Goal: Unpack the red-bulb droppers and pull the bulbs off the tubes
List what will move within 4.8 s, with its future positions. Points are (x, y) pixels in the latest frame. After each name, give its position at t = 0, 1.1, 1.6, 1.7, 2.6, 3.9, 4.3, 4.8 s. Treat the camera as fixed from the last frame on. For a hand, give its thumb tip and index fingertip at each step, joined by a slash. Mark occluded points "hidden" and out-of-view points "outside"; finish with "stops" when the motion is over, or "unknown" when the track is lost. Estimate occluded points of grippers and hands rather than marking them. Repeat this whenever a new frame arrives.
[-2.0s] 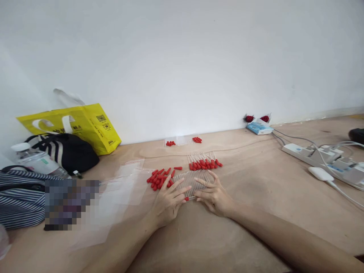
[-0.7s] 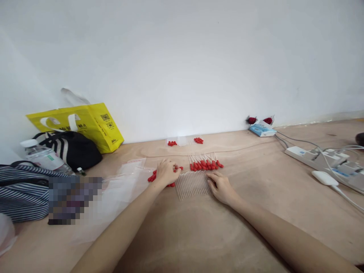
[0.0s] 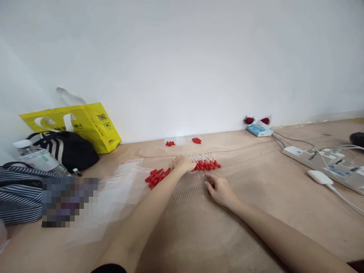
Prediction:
red rubber bulb: (193, 169) (175, 189) (182, 194) (182, 194) (172, 191) hidden hidden hidden
clear dropper tube: hidden (185, 187) (188, 194) (188, 194) (198, 182) (210, 176) (209, 178) hidden
red rubber bulb: (185, 167) (185, 167) (185, 167) (185, 167) (185, 167) (185, 168) (184, 165) (178, 191)
clear dropper tube: hidden (185, 159) (185, 159) (185, 159) (185, 159) (186, 160) (187, 169) (188, 187)
left hand: (195, 164)/(190, 165) (174, 191)/(177, 187) (180, 196)/(185, 191) (180, 195)/(184, 192) (170, 191)/(173, 191) (187, 164)/(182, 165) (187, 160)/(185, 165) (182, 191)/(181, 193)
right hand: (208, 183)/(204, 178) (191, 197)/(186, 185) (190, 195)/(185, 192) (190, 195)/(186, 193) (202, 184)/(197, 184) (211, 169)/(213, 181) (209, 171)/(209, 179) (195, 193)/(190, 182)

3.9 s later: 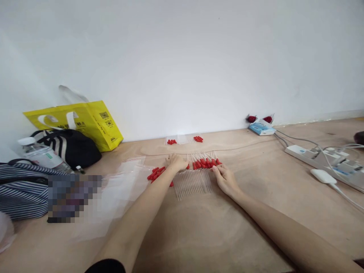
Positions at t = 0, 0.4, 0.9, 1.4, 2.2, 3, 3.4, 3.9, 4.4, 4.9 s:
red rubber bulb: (188, 166) (186, 163) (182, 187) (185, 200) (160, 186) hidden hidden hidden hidden hidden
clear dropper tube: (188, 158) (189, 167) (191, 185) (192, 198) (200, 171) (210, 181) hidden hidden hidden hidden
red rubber bulb: hidden hidden hidden hidden hidden hidden (214, 163) (198, 174) (181, 187) (185, 197)
clear dropper tube: hidden hidden hidden hidden hidden hidden hidden (192, 162) (190, 182) (191, 196)
left hand: (189, 162)/(184, 163) (189, 158)/(187, 163) (185, 189)/(184, 191) (188, 200)/(186, 201) (162, 188)/(165, 181) (159, 188)/(154, 192) (161, 191)/(154, 191) (180, 187)/(183, 189) (183, 188)/(185, 187) (185, 199)/(187, 197)
right hand: (214, 167)/(215, 179) (212, 169)/(211, 176) (197, 190)/(192, 179) (195, 197)/(193, 199) (206, 176)/(199, 172) (212, 178)/(209, 179) (212, 162)/(215, 165) (201, 178)/(199, 178) (199, 190)/(196, 179) (195, 196)/(190, 197)

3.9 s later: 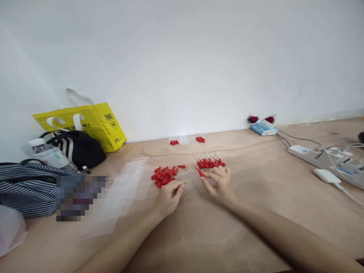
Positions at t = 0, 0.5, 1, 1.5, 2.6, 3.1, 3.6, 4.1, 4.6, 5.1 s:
red rubber bulb: (201, 173) (184, 186) (188, 196) (172, 183) (159, 180) hidden hidden hidden hidden hidden
clear dropper tube: (195, 162) (193, 181) (194, 194) (209, 170) (217, 176) hidden hidden hidden hidden hidden
red rubber bulb: hidden hidden hidden hidden hidden (217, 160) (195, 183) (186, 194) (190, 197) (169, 177)
clear dropper tube: hidden hidden hidden hidden hidden hidden (191, 167) (194, 192) (196, 196) (213, 175)
left hand: (184, 186)/(187, 188) (186, 187)/(188, 186) (189, 197)/(190, 196) (170, 188)/(176, 181) (164, 175)/(165, 176) (174, 186)/(175, 188) (193, 177)/(195, 179) (188, 194)/(189, 193) (188, 197)/(189, 200) (170, 177)/(173, 174)
right hand: (203, 177)/(202, 177) (202, 189)/(199, 178) (198, 195)/(193, 195) (215, 175)/(209, 172) (218, 170)/(217, 170) (211, 158)/(213, 162) (197, 185)/(196, 185) (197, 194)/(193, 190) (200, 195)/(198, 197) (218, 178)/(213, 178)

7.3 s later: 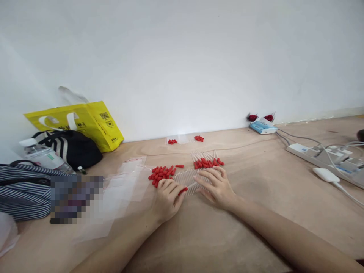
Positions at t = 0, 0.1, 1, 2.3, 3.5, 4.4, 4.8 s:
red rubber bulb: (183, 190) (187, 192) (190, 202) (150, 178) hidden hidden hidden
clear dropper tube: (193, 185) (194, 191) (196, 200) (215, 180) hidden hidden hidden
red rubber bulb: hidden hidden hidden hidden (200, 175) (197, 194) (220, 169)
clear dropper tube: hidden hidden hidden hidden (187, 175) (183, 195) (179, 175)
left hand: (184, 191)/(187, 190) (186, 194)/(189, 193) (186, 202)/(189, 204) (154, 179)/(153, 177) (172, 191)/(177, 179) (178, 194)/(180, 196) (171, 182)/(177, 181)
right hand: (199, 188)/(195, 180) (197, 191)/(194, 186) (201, 199)/(196, 198) (217, 177)/(215, 174) (203, 177)/(199, 174) (201, 193)/(199, 195) (218, 170)/(217, 171)

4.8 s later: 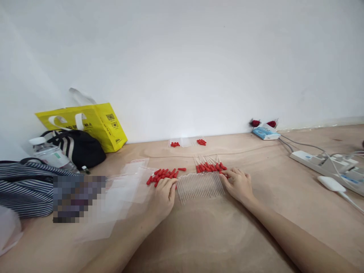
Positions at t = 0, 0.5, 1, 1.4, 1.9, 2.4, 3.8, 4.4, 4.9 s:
red rubber bulb: hidden hidden (209, 167) (200, 188) (195, 197) (209, 192) (224, 177) stops
clear dropper tube: hidden hidden hidden (189, 187) (189, 197) (183, 194) (180, 185) hidden hidden
left hand: (174, 185)/(179, 184) (181, 181)/(183, 180) (182, 184)/(183, 183) (185, 189)/(189, 181) (189, 196)/(190, 198) (181, 193)/(183, 196) (178, 187)/(179, 186) (187, 197)/(189, 197) (188, 200)/(187, 202)
right hand: (221, 175)/(220, 175) (216, 171)/(218, 174) (210, 168)/(208, 170) (205, 190)/(202, 188) (196, 199)/(193, 196) (209, 191)/(206, 191) unknown

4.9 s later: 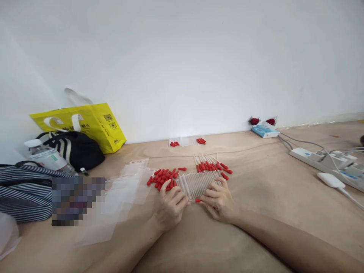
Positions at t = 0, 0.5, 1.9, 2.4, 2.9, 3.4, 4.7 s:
red rubber bulb: (198, 200) (214, 182) (230, 176) hidden hidden hidden hidden
clear dropper tube: (192, 201) (184, 194) (194, 174) hidden hidden hidden hidden
red rubber bulb: hidden hidden hidden (217, 165) (208, 181) (206, 193) (214, 183)
clear dropper tube: hidden hidden hidden hidden (196, 174) (190, 193) (181, 193)
left hand: (189, 200)/(188, 202) (178, 193)/(181, 194) (191, 177)/(191, 174) (172, 193)/(174, 183) (189, 205)/(184, 179) (185, 200)/(183, 182) (178, 193)/(181, 194)
right hand: (202, 202)/(200, 202) (217, 183)/(214, 181) (227, 167)/(229, 171) (217, 162)/(220, 166) (209, 182)/(212, 184) (205, 195)/(209, 194) (214, 185)/(211, 184)

